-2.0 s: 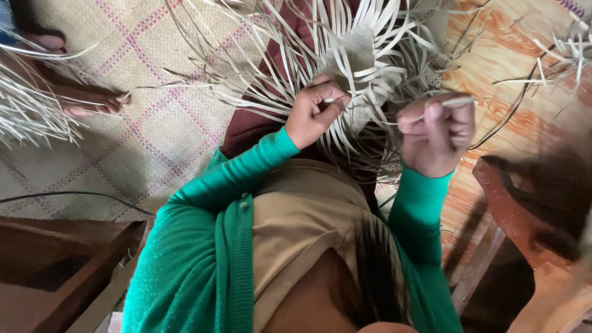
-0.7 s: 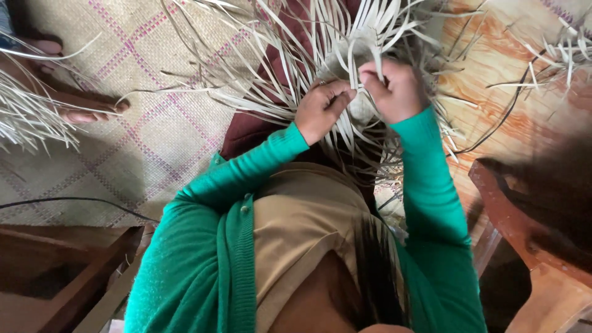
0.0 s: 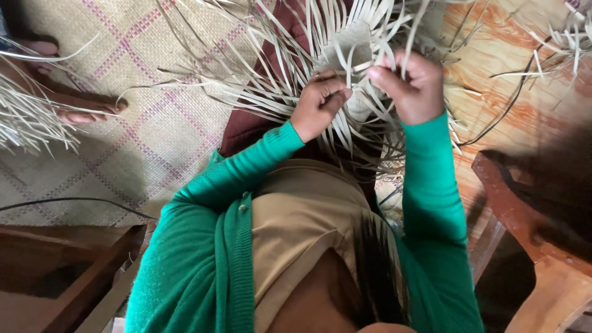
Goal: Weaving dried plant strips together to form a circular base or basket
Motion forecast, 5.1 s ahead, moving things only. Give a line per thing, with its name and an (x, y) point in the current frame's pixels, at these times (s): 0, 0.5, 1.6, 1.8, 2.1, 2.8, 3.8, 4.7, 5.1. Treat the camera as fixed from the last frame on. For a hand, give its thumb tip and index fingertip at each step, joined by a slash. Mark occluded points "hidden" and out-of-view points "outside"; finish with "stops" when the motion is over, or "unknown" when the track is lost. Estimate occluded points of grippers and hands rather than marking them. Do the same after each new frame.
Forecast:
partly woven basket of pale plant strips: (356, 69) (355, 72) (355, 73) (358, 72) (358, 73) (358, 76) (361, 71) (391, 72) (403, 71)
left hand: (344, 97)/(348, 97) (351, 93)/(347, 99) (364, 99)/(353, 97) (364, 103)/(354, 100) (357, 106)/(351, 101) (364, 98)/(357, 100) (364, 113)/(362, 110) (400, 95)/(403, 86) (400, 91)/(413, 79)
right hand: (375, 74)/(376, 72) (397, 121)/(402, 117) (382, 92)/(376, 79) (375, 91)/(365, 83) (551, 0)/(535, 23) (381, 96)/(402, 90) (536, 47)/(564, 17) (376, 145)/(406, 100) (411, 127)/(489, 68)

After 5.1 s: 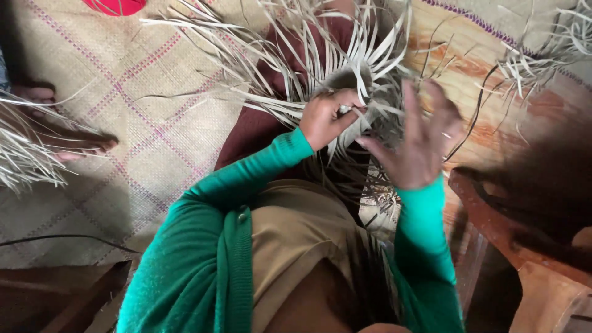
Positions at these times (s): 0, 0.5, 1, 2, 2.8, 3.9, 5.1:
partly woven basket of pale plant strips: (353, 100) (343, 101) (344, 90) (337, 93) (331, 97) (330, 104) (325, 108)
left hand: (354, 116)/(361, 105) (349, 114)/(353, 104) (341, 105)/(350, 89) (241, 20)/(248, 17) (261, 94)/(262, 82) (320, 112)/(320, 115) (316, 117)/(317, 123)
right hand: (360, 136)/(408, 86) outside/(536, 17) (346, 104)/(347, 103) (356, 99)/(345, 92) (349, 106)/(344, 101) (330, 98)/(331, 97) (336, 114)/(328, 107)

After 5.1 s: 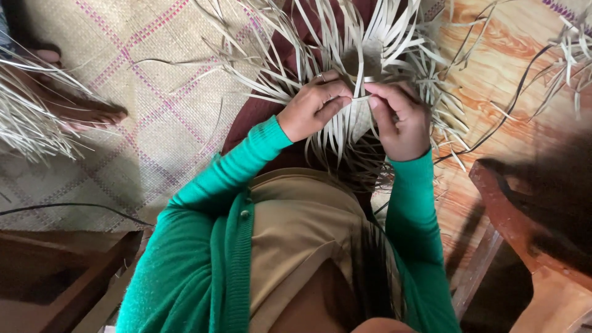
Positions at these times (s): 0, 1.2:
right hand: (374, 97)/(365, 88) (354, 86)/(355, 79)

